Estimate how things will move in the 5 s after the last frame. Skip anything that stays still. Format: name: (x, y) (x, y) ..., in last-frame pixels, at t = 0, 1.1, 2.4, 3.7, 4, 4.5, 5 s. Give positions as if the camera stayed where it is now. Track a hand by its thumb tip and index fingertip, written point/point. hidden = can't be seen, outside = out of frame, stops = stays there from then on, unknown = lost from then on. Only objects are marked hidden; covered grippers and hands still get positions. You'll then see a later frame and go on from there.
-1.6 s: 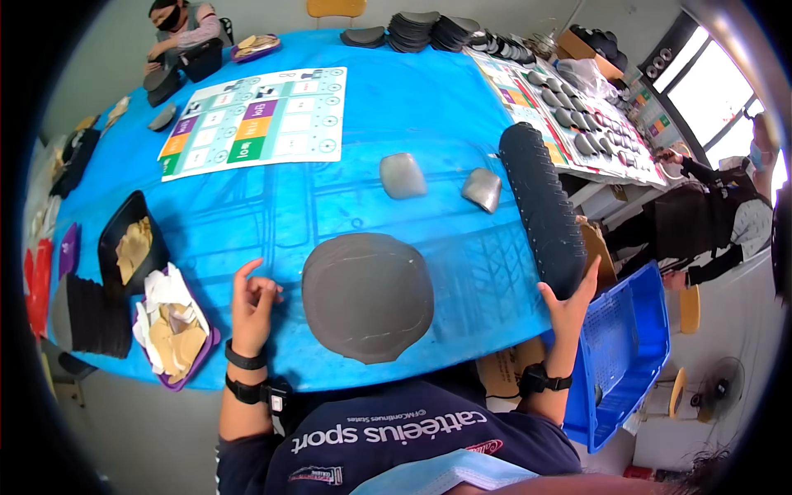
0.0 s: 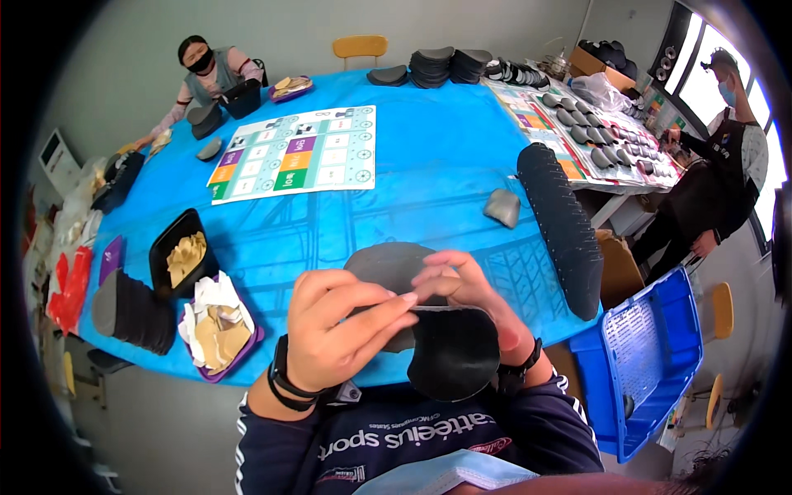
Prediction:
glossy black curved plastic cap: (454, 351) (575, 268) (488, 306) (414, 285) stops
left hand: (402, 321)/(403, 292) (372, 300)/(333, 264) (348, 270)/(338, 246) (344, 284)/(339, 255) unknown
right hand: (516, 349)/(433, 252) (559, 278)/(560, 257) (488, 325)/(494, 319) (442, 301)/(452, 304) stops

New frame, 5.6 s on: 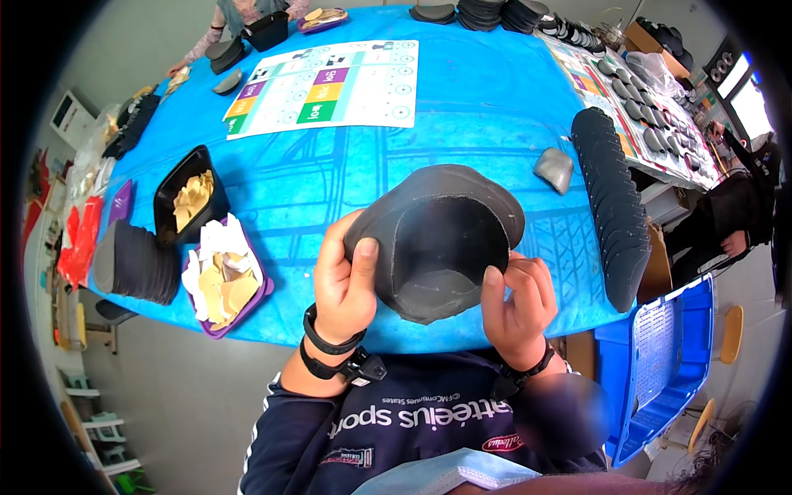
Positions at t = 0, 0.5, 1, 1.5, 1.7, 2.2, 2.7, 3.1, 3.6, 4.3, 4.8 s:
glossy black curved plastic cap: (450, 240) (449, 238) (435, 244) (433, 247) (437, 248) (436, 255) (436, 253) (443, 213) (431, 86) (445, 185) (442, 239)
dark gray rounded fabric piece: (434, 213) (433, 211) (431, 217) (432, 220) (434, 221) (439, 228) (440, 226) (443, 182) (440, 61) (454, 147) (440, 196)
right hand: (487, 263)/(499, 271) (484, 260)/(496, 269) (473, 275)/(487, 286) (471, 281)/(485, 289) (476, 277)/(490, 285) (467, 302)/(480, 318) (459, 306)/(475, 316) (472, 283)/(497, 274) (474, 172)/(500, 146) (448, 191)/(452, 143) (471, 217)/(459, 194)

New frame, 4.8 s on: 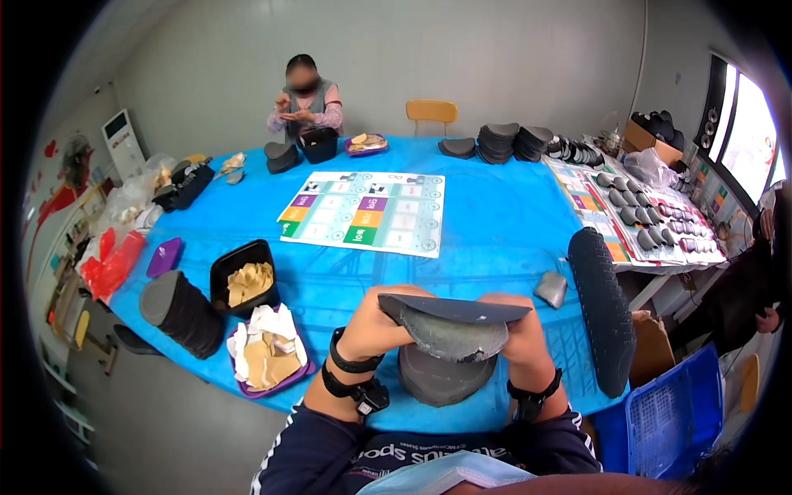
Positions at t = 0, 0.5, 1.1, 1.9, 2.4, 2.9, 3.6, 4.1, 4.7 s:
glossy black curved plastic cap: (453, 339) (457, 327) (449, 347) (457, 361) (451, 351) (454, 355) (448, 355) (448, 362) (458, 307)
dark gray rounded fabric piece: (453, 312) (459, 301) (448, 325) (459, 339) (447, 328) (450, 331) (449, 327) (451, 334) (455, 302)
left hand: (435, 327)/(439, 302) (445, 316)/(442, 302) (427, 334)/(435, 310) (439, 336)/(446, 317) (426, 330)/(440, 310) (427, 328)/(442, 313) (433, 330)/(440, 312) (437, 334)/(445, 317) (431, 340)/(396, 246)
right hand: (473, 325)/(466, 310) (483, 315)/(481, 298) (468, 329)/(463, 314) (485, 335)/(479, 314) (467, 326)/(462, 308) (471, 334)/(469, 304) (463, 334)/(460, 310) (469, 341)/(466, 316) (498, 307)/(514, 271)

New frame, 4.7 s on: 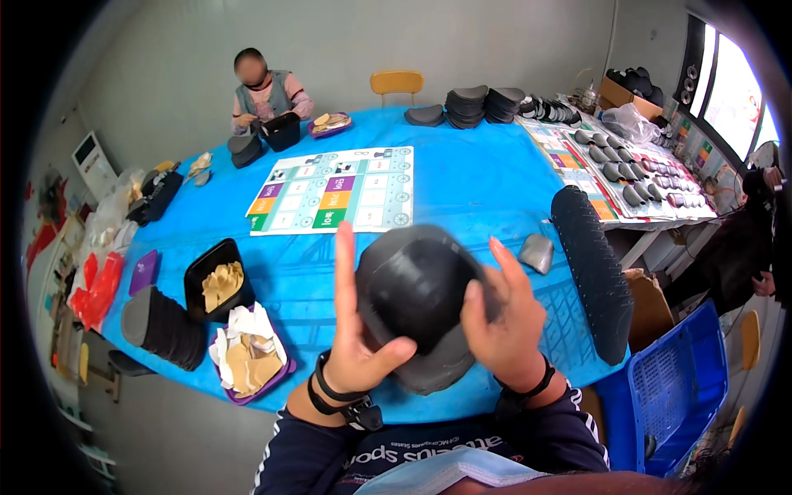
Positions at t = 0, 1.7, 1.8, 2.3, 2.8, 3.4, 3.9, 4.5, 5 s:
glossy black curved plastic cap: (420, 292) (433, 338) (433, 338) (433, 338) (433, 338) (433, 338) hidden hidden hidden
dark gray rounded fabric piece: (418, 285) (478, 317) stops
curved white adhesive strip: hidden hidden hidden hidden hidden hidden (347, 402) (385, 341) (392, 303)
left hand: (393, 334)/(346, 228) (232, 383)/(206, 352) (240, 342)/(229, 317) (237, 343)/(233, 338) (239, 341)/(239, 339) (198, 348)/(199, 348) (301, 383)/(311, 359) (385, 352)/(373, 335) (378, 350)/(367, 333)
right hand: (473, 283)/(487, 242) (472, 324)/(478, 290) (493, 327)/(504, 298) (527, 328)/(540, 314) (522, 333)/(532, 319) (548, 332)/(554, 300) (420, 393)/(411, 380) (412, 350)/(409, 336) (418, 349)/(406, 341)

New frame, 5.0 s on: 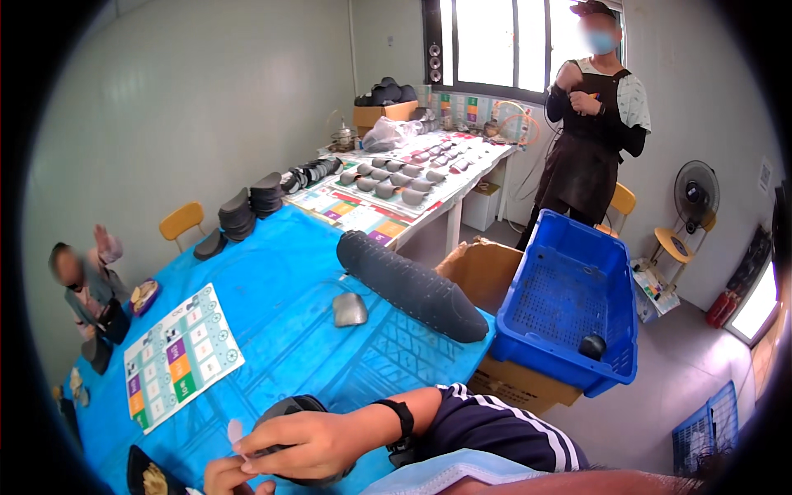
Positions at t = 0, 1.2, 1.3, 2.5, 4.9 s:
curved white adhesive strip: (238, 437) (211, 451) (211, 451) (247, 437) hidden
left hand: (266, 473)/(245, 466) (243, 472)/(234, 474) (242, 471)/(234, 473) (239, 451)/(229, 455) outside
right hand: (275, 459)/(257, 459) (285, 482)/(244, 472) (285, 482)/(244, 471) (276, 458)/(266, 448) (296, 397)/(295, 384)

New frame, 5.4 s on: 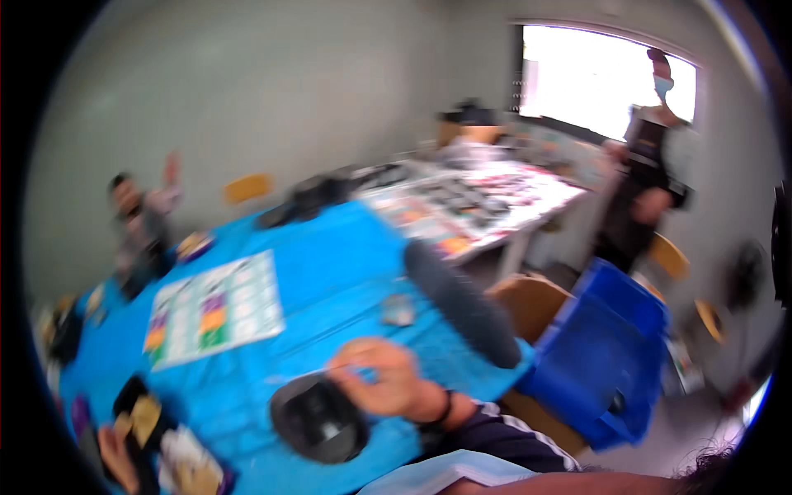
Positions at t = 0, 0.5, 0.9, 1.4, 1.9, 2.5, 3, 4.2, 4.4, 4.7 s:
glossy black curved plastic cap: (317, 417) (317, 417) (317, 417) (317, 417) (317, 417) (317, 417) (329, 416) (321, 432) (313, 433) (310, 433)
dark gray rounded fabric piece: (314, 418) (314, 418) (314, 418) (314, 418) (314, 418) (314, 418) (333, 422) (315, 413) (305, 416) (300, 419)
curved white adhesive strip: (312, 372) (318, 366) (268, 393) (252, 402) (261, 408) (363, 343) (347, 389) (302, 418) (295, 421) (293, 429)
left hand: (116, 428)/(113, 425) (132, 398)/(128, 398) (226, 411)/(225, 388) (258, 413)/(239, 367) (272, 424)/(264, 392) (298, 391)/(283, 359) (292, 384)/(295, 354) (291, 465)/(271, 426) (275, 447)/(266, 432) (270, 441)/(263, 432)
right hand: (336, 369)/(337, 364) (352, 365)/(368, 346) (313, 390)/(309, 376) (305, 413)/(297, 396) (292, 401)/(292, 390) (385, 336)/(399, 321) (366, 380)/(373, 375) (331, 416)/(336, 409) (326, 417)/(330, 411) (322, 427)/(329, 420)

